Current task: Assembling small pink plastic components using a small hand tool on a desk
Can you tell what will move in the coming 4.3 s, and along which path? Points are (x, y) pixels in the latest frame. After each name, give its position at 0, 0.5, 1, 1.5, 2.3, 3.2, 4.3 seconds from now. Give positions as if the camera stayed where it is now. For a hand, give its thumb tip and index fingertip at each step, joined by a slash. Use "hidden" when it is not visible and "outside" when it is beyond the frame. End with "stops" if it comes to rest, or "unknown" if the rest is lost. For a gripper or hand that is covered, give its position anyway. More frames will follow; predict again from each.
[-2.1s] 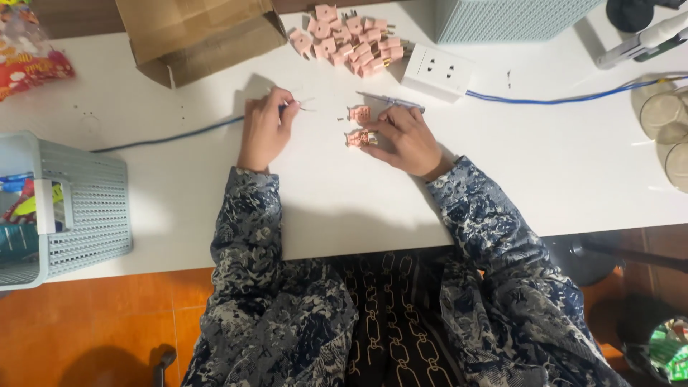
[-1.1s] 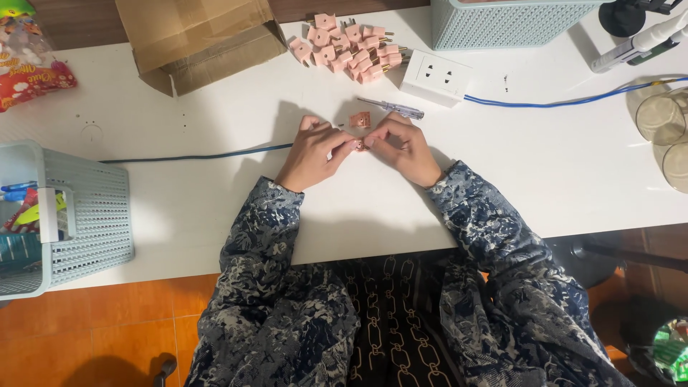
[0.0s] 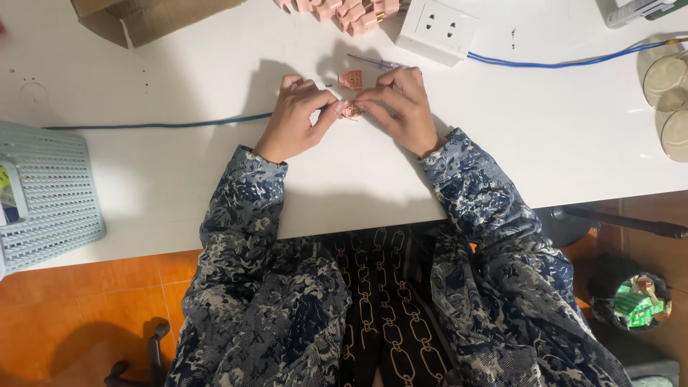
right hand: (360, 107)/(359, 97) (361, 106)/(363, 102) (357, 115)/(360, 110) (356, 113)/(357, 110) (366, 98)/(365, 75) (362, 100)/(361, 95) (354, 109)/(354, 102)

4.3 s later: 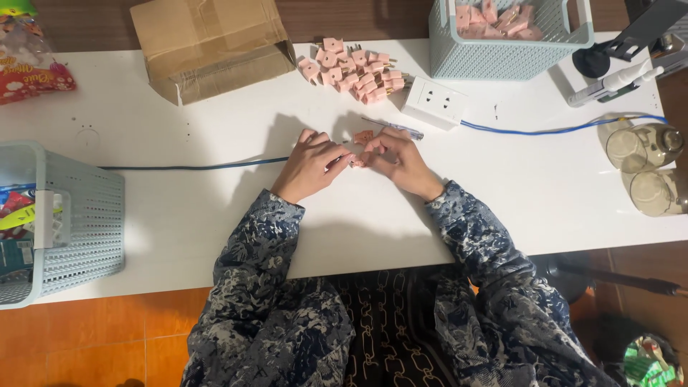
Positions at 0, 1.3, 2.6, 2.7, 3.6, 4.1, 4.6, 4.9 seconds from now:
left hand: (349, 157)/(346, 158) (354, 162)/(350, 150) (351, 161)/(350, 155) (350, 161)/(350, 155) (352, 161)/(350, 159) (349, 159)/(349, 157) (360, 176)/(353, 154) (346, 153)/(342, 158)
right hand: (364, 159)/(364, 154) (372, 146)/(373, 118) (373, 158)/(377, 152) (373, 158)/(376, 152) (364, 161)/(364, 158) (361, 159)/(359, 154) (365, 158)/(365, 152) (368, 153)/(368, 147)

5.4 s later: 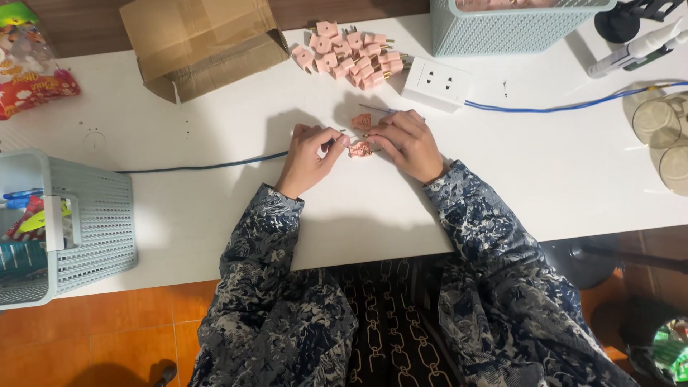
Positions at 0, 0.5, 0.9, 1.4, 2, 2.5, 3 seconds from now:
left hand: (347, 140)/(345, 144) (345, 138)/(344, 140) (348, 141)/(344, 146) (350, 141)/(347, 146) (350, 145)/(347, 148) (355, 149)/(357, 140) (363, 167)/(360, 124)
right hand: (369, 137)/(369, 130) (369, 137)/(371, 132) (368, 138)/(369, 134) (365, 141)/(368, 136) (363, 146)/(365, 139) (364, 149)/(364, 145) (366, 147)/(369, 143)

